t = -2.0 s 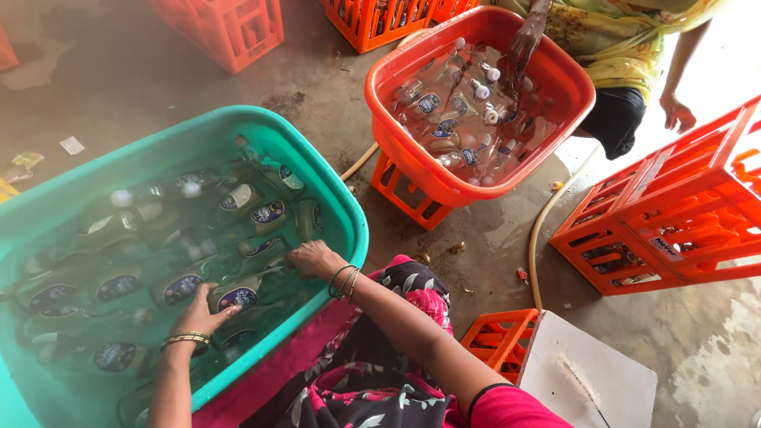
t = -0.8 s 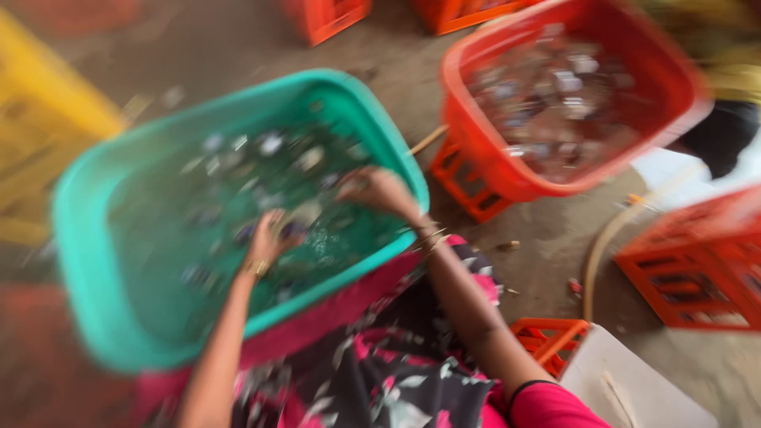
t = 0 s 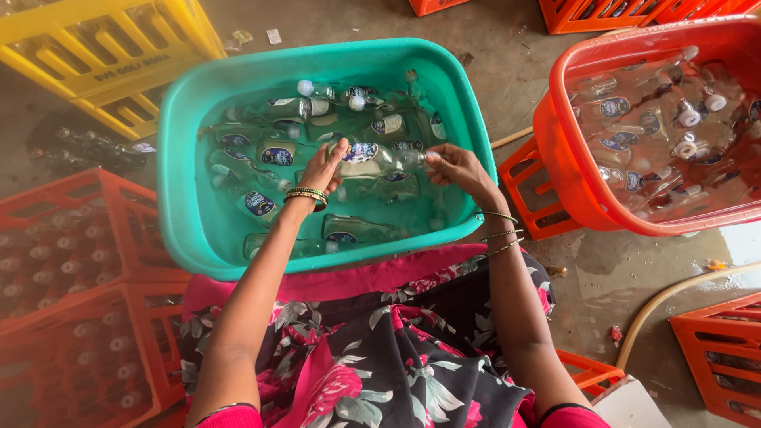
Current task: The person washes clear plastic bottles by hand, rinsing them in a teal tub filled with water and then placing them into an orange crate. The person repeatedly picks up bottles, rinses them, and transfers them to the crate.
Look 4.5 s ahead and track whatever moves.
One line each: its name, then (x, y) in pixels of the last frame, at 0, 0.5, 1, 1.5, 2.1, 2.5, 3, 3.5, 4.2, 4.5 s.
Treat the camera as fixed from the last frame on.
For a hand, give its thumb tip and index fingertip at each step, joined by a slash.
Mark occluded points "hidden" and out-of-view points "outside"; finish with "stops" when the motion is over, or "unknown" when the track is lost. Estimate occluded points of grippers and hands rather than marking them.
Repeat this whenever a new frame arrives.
clear bottle with blue label: (378, 160) (374, 160) (378, 157) (381, 154) (386, 139) (412, 114) (169, 104) (8, 398) hidden hidden
left hand: (346, 140)/(343, 157) (341, 138)/(336, 150) (348, 134)/(341, 146) (353, 132)/(345, 142) (372, 141)/(358, 133) (430, 164)/(422, 134) (195, 150)/(186, 136) (34, 406)/outside (94, 372)/(70, 368) (93, 359)/(74, 353)
right hand: (431, 157)/(427, 155) (423, 158)/(420, 171) (428, 155)/(423, 163) (431, 154)/(424, 159) (442, 141)/(432, 164) (453, 128)/(434, 149) (368, 189)/(364, 171) (321, 228)/(325, 225) (327, 241)/(335, 243) (324, 245)/(329, 242)

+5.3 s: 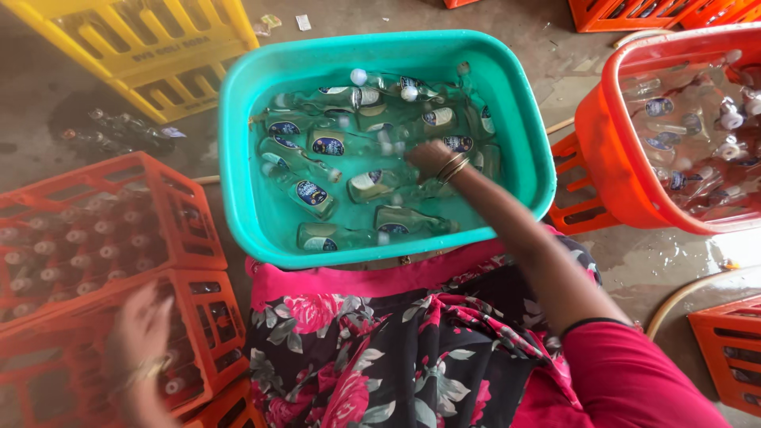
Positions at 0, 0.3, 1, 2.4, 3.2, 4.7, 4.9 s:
clear bottle with blue label: (383, 181) (408, 160) (444, 155) (539, 127) (543, 122) stops
left hand: (169, 304)/(156, 285) (367, 172)/(344, 144) (416, 144)/(409, 143) (560, 103)/(532, 105) (565, 96)/(540, 95) (577, 101)/(549, 94) (576, 100)/(549, 94)
right hand: (415, 185)/(406, 159) (440, 137)/(441, 120) (538, 129)/(507, 131) (623, 135)/(606, 132) (624, 140)/(626, 120) (627, 148)/(618, 135) (625, 148)/(616, 136)

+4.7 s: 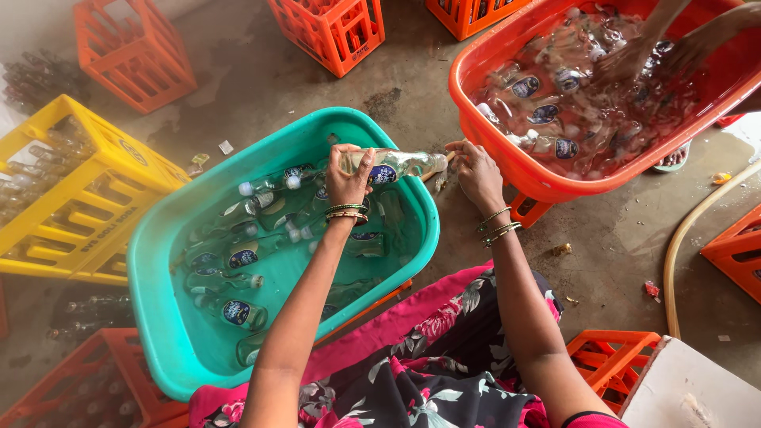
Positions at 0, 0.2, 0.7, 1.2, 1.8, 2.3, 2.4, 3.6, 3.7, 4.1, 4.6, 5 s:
clear bottle with blue label: (392, 165) (392, 165) (392, 164) (394, 164) (393, 158) (401, 148) (403, 146) (399, 146) (398, 146) (401, 142) (347, 208) (331, 252)
left hand: (373, 151)/(357, 151) (372, 150)/(358, 151) (372, 149)/(358, 150) (374, 149)/(359, 149) (377, 140)/(361, 140) (388, 133)/(368, 127) (390, 131)/(369, 126) (385, 130)/(366, 125) (386, 131)/(366, 127) (391, 124)/(369, 121) (329, 227)/(325, 204) (323, 277)/(316, 242)
right hand: (461, 159)/(449, 149) (460, 159)/(449, 151) (459, 163)/(448, 151) (458, 164)/(447, 150) (452, 158)/(448, 148) (457, 151)/(453, 144) (458, 151)/(453, 146) (456, 147)/(450, 148) (455, 149)/(450, 150) (456, 153)/(446, 155) (398, 186)/(396, 190) (365, 246)/(355, 232)

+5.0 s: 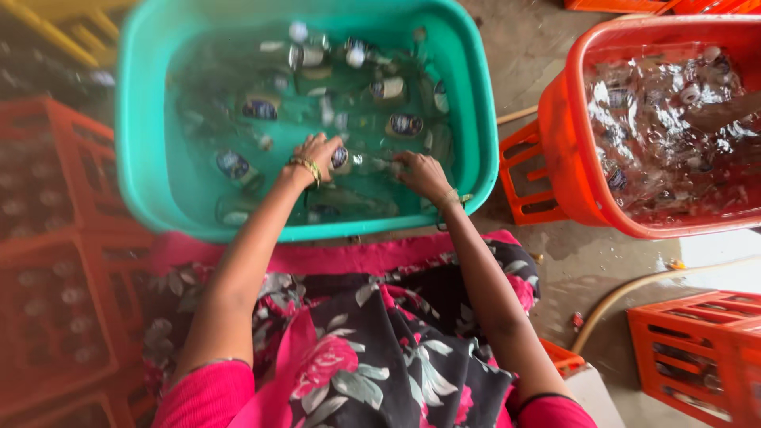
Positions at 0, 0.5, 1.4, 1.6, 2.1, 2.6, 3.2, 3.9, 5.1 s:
clear bottle with blue label: (357, 160) (350, 168) (353, 128) (355, 125) (365, 119) (376, 82) (185, 222) (4, 353) hidden
clear bottle with blue label: (225, 156) (225, 156) (225, 156) (225, 156) (225, 156) (225, 156) (225, 156) (225, 156) (200, 152)
left hand: (334, 180)/(344, 142) (341, 193)/(335, 150) (337, 124)/(319, 113) (338, 123)/(315, 107) (350, 118)/(322, 92) (400, 131)/(388, 85) outside (7, 356)/outside outside
right hand: (395, 174)/(392, 155) (383, 185)/(383, 169) (417, 133)/(411, 135) (418, 137)/(412, 137) (428, 132)/(419, 128) (433, 110)/(418, 135) (366, 176)/(358, 155) (316, 181)/(315, 184) (190, 180)/(221, 156)

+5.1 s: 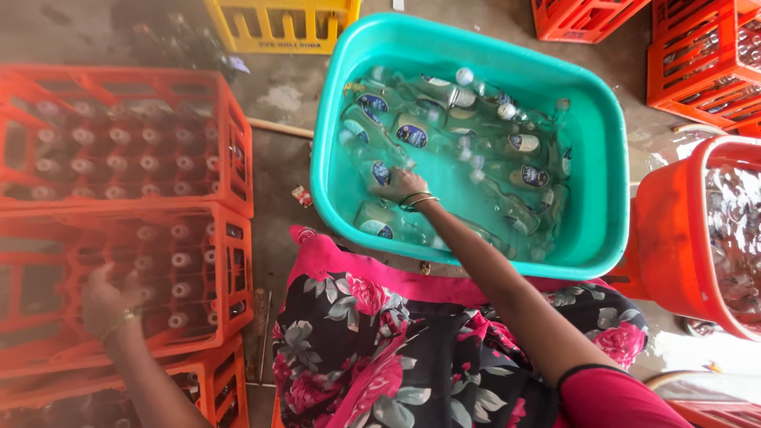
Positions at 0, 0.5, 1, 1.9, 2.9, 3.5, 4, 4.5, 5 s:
clear bottle with blue label: (375, 165) (518, 120) (512, 199) (527, 190) (545, 186) (548, 185) (551, 185) (555, 184) (557, 184)
left hand: (130, 263)/(104, 253) (474, 165)/(468, 139) (498, 185)/(483, 187) (512, 162)/(492, 173) (562, 188)/(537, 164) (569, 189)/(547, 163) (574, 191)/(552, 159) (578, 186)/(558, 155) (582, 189)/(563, 157)
right hand: (365, 188)/(388, 173) (499, 164)/(517, 129) (583, 196)/(570, 184) (591, 206)/(577, 192) (595, 206)/(590, 188) stops

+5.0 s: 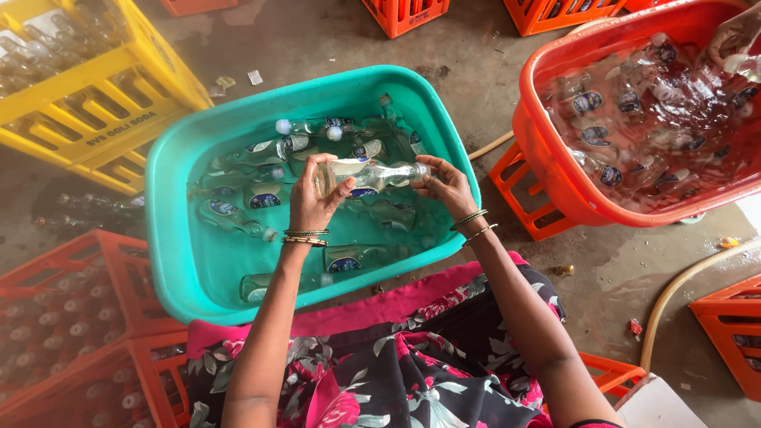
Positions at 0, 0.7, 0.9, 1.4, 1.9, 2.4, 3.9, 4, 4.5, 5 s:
clear bottle with blue label: (367, 177) (393, 150) (415, 134) (454, 122) (466, 116) (317, 228) (342, 183) (350, 181) (385, 185) (379, 173)
left hand: (354, 180)/(333, 159) (375, 143)/(354, 125) (400, 121)/(379, 108) (452, 106)/(425, 88) (485, 106)/(453, 74) (304, 266)/(296, 221) (335, 199)/(313, 170) (340, 193)/(318, 162) (360, 161)/(348, 176) (367, 171)/(340, 153)
right hand: (424, 175)/(419, 159) (452, 154)/(448, 139) (471, 145)/(467, 132) (499, 145)/(495, 131) (503, 143)/(498, 129) (335, 218)/(322, 195) (385, 182)/(383, 163) (393, 187)/(391, 167) (431, 173)/(429, 192) (425, 168)/(420, 183)

